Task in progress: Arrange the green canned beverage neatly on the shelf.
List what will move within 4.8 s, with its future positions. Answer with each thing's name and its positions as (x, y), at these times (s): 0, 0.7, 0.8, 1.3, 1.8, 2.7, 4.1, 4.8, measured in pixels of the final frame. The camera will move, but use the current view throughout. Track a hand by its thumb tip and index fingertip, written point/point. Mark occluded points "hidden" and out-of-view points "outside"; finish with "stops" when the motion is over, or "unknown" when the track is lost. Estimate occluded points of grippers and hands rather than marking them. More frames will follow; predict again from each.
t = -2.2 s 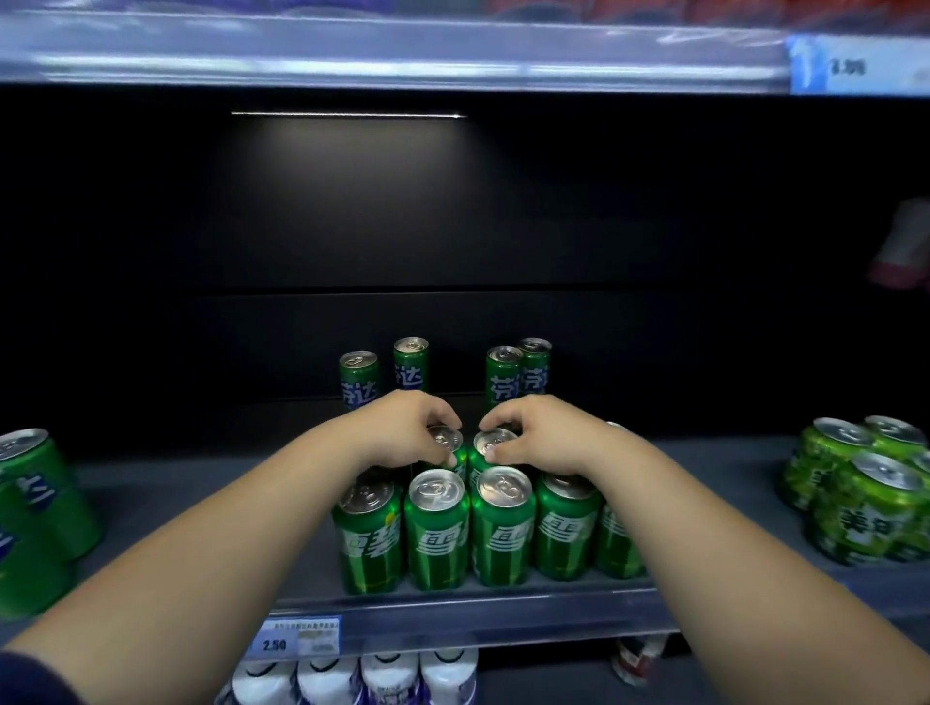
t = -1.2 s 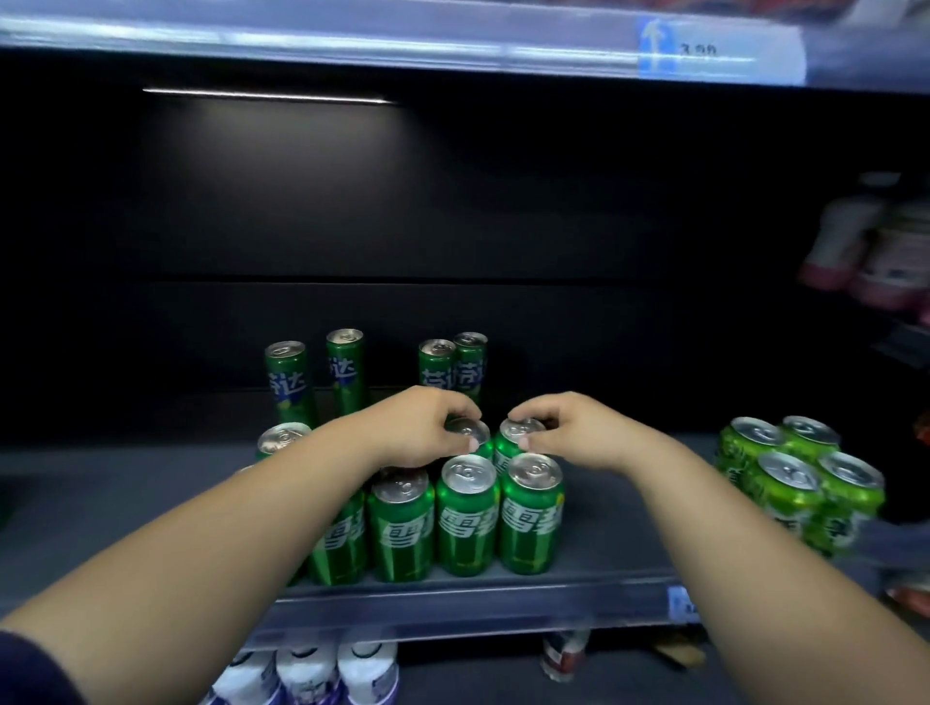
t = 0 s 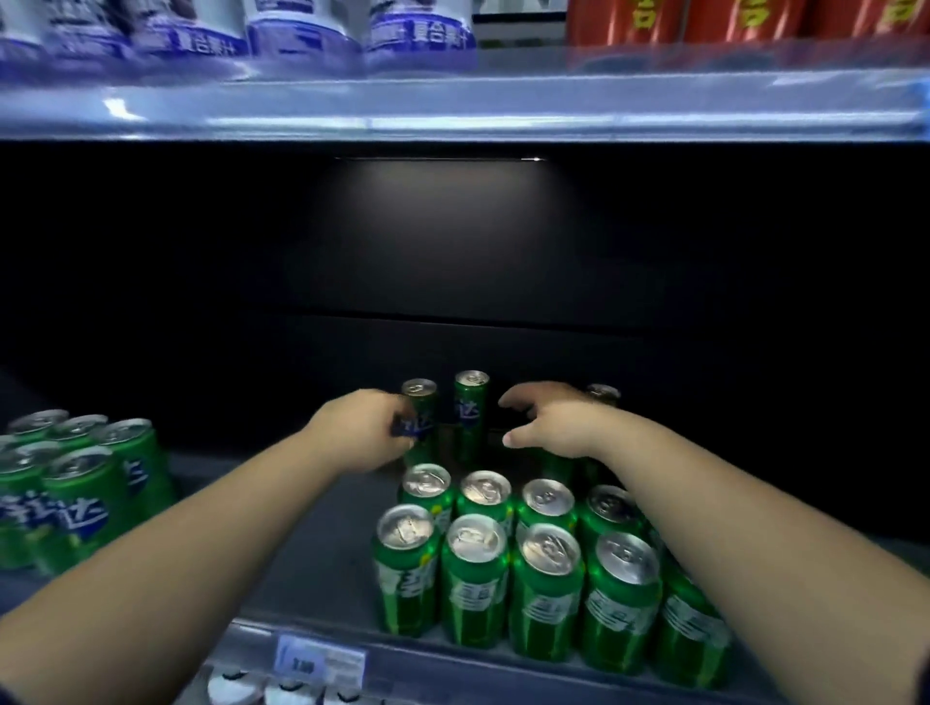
slim green Fanta can: (420, 422) (421, 426) (411, 426) (263, 466) (185, 469) (187, 466) (170, 465) hidden
slim green Fanta can: (471, 416) (461, 418) (452, 425) (334, 482) (230, 504) (158, 519) (138, 524) (143, 526)
left hand: (411, 442)/(413, 418) (421, 415)/(435, 379) (412, 417)/(427, 380) (269, 445)/(293, 401) (182, 448)/(219, 405) (183, 420)/(205, 426) (176, 429)/(194, 433) (344, 414)/(370, 393)
right hand: (499, 439)/(495, 399) (463, 412)/(449, 380) (457, 417)/(439, 385) (334, 464)/(310, 426) (224, 488)/(208, 441) (148, 502)/(155, 474) (124, 506)/(121, 468) (374, 447)/(389, 394)

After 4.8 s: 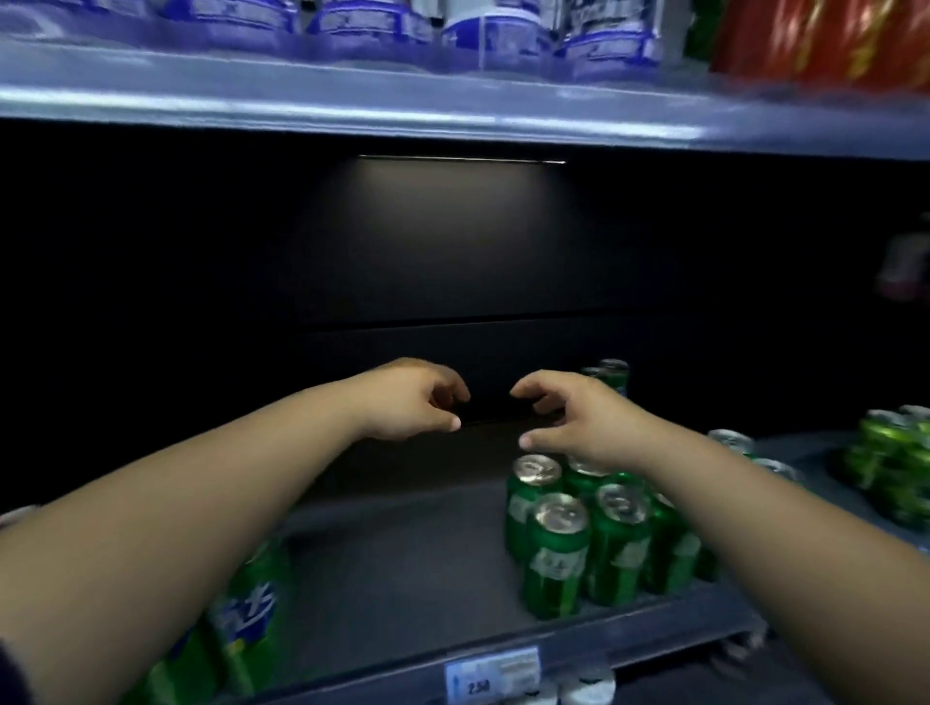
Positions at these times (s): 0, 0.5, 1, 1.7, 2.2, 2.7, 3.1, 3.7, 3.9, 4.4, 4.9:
slim green Fanta can: (593, 378) (593, 378) (591, 410) (366, 479) (322, 534) (322, 527) (323, 514) (328, 502) (326, 500) (330, 498) (322, 493)
slim green Fanta can: (615, 379) (615, 379) (614, 399) (429, 459) (344, 582) (328, 595) (312, 600) (315, 598) (316, 598) (319, 596) (325, 597)
left hand: (455, 423)/(464, 399) (582, 396)/(578, 376) (596, 404)/(585, 375) (363, 477)/(370, 421) (315, 526)/(345, 483) (320, 464)/(329, 481) (315, 464)/(325, 480) (314, 463)/(322, 484) (313, 463)/(323, 484) (315, 463)/(323, 484) (304, 498)/(311, 476)
right hand: (511, 446)/(502, 393) (636, 390)/(625, 365) (620, 393)/(603, 363) (435, 449)/(417, 406) (352, 564)/(340, 502) (319, 596)/(328, 529) (306, 602)/(315, 542) (298, 605)/(317, 530) (296, 611)/(322, 536) (289, 613)/(322, 530) (362, 547)/(342, 482)

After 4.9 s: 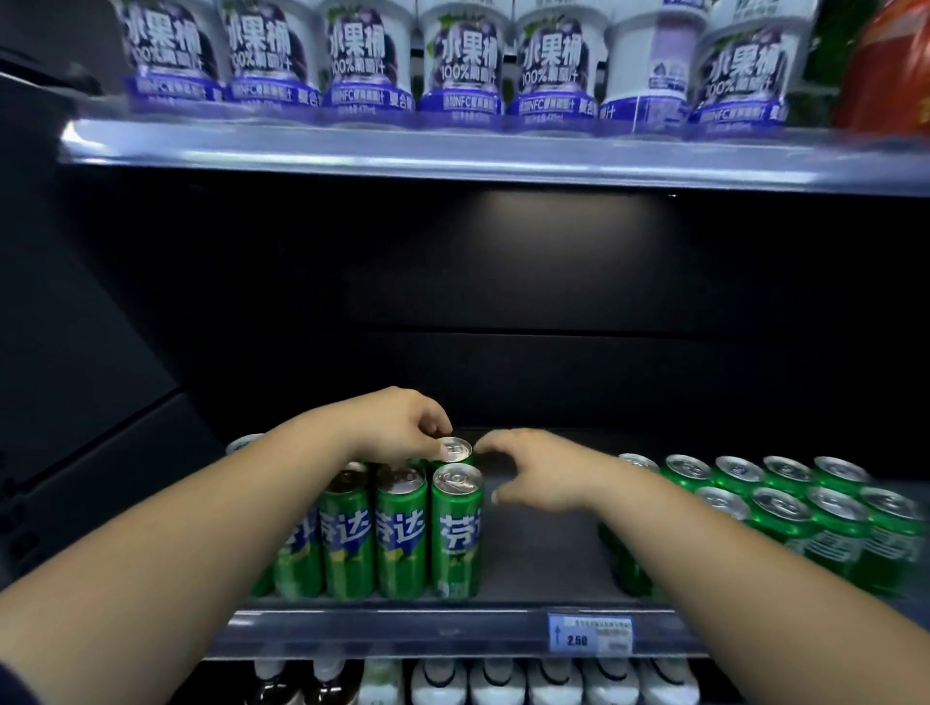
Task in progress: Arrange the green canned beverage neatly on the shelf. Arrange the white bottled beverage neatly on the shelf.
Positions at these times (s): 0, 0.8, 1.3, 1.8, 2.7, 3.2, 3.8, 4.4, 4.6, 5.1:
white juice bottle with purple label: (651, 61) (651, 61) (651, 61) (651, 61) (651, 61) (656, 54) (683, 57) (683, 56) (678, 57) (692, 47)
white juice bottle with purple label: (745, 64) (745, 64) (745, 64) (745, 64) (745, 64) (744, 57) (762, 59) (765, 57) (766, 57) (774, 56)
left hand: (450, 452)/(451, 439) (695, 393)/(681, 365) (708, 174)/(685, 138) (314, 109)/(336, 48) (683, 66)/outside (710, 68)/outside (706, 63)/outside (699, 80)/outside (713, 86)/outside (719, 92)/outside
right hand: (492, 497)/(474, 447) (783, 385)/(753, 340) (861, 180)/(802, 116) (504, 101)/(491, 38) (771, 83)/(809, 20) (743, 74)/outside (749, 81)/outside (747, 81)/outside (743, 75)/outside (758, 77)/outside

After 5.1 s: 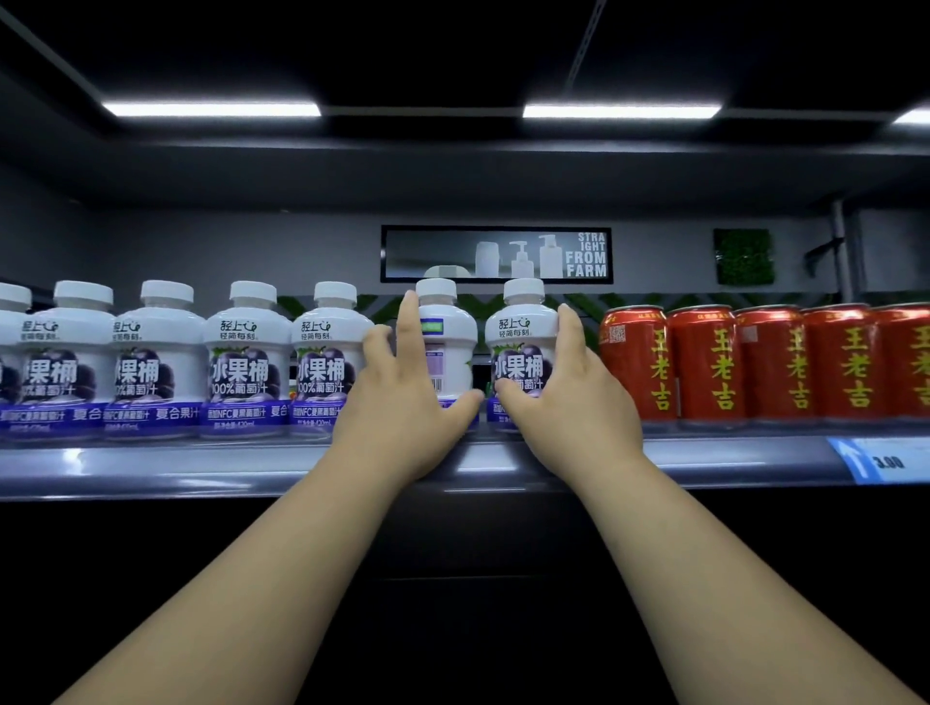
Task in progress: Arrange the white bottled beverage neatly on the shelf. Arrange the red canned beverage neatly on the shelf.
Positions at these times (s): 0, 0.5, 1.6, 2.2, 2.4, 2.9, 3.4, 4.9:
white juice bottle with purple label: (437, 356) (435, 356) (429, 356) (420, 355) (418, 354) stops
white juice bottle with purple label: (522, 355) (522, 355) (516, 354) (499, 353) stops
left hand: (472, 388)/(409, 287) (489, 398)/(411, 286) (460, 392)/(413, 292) (448, 387)/(394, 304) (444, 389)/(400, 309) (443, 390)/(398, 311) (494, 425)/(471, 344) (906, 384)/(865, 296)
right hand: (505, 374)/(569, 299) (500, 377)/(568, 300) (491, 383)/(561, 297) (476, 392)/(544, 300) (475, 393)/(539, 303) (473, 395)/(539, 303) (541, 434)/(561, 350) (896, 384)/outside

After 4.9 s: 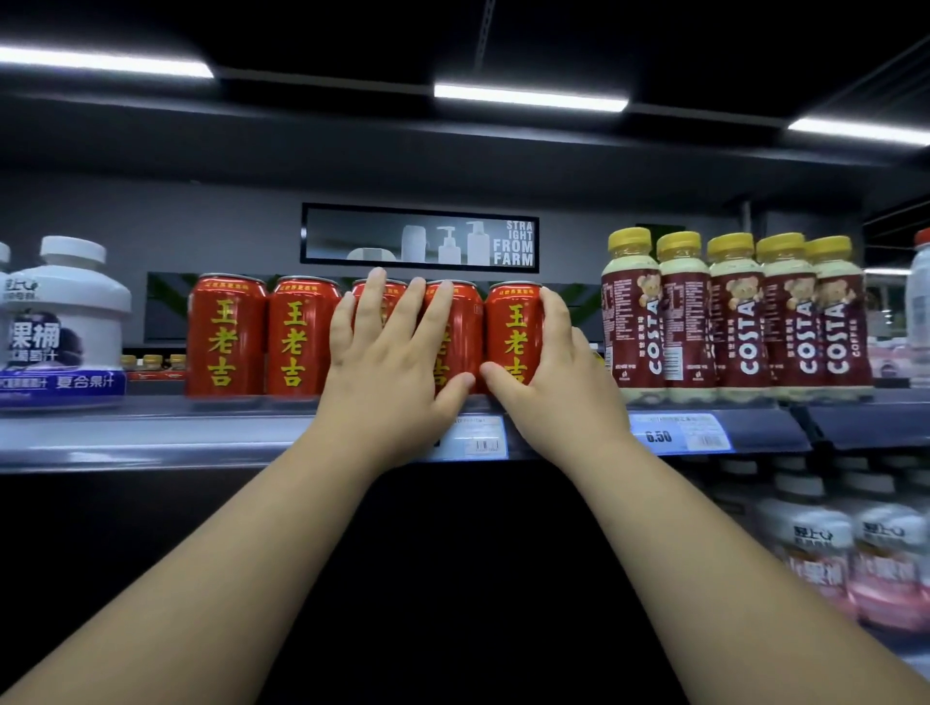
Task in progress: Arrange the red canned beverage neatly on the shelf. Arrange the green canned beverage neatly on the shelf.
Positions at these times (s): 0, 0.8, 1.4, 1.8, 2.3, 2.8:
left hand: (475, 360)/(442, 269) (479, 410)/(464, 321) (918, 599)/(853, 528) outside outside outside
right hand: (487, 361)/(549, 284) (513, 431)/(544, 331) outside outside outside outside

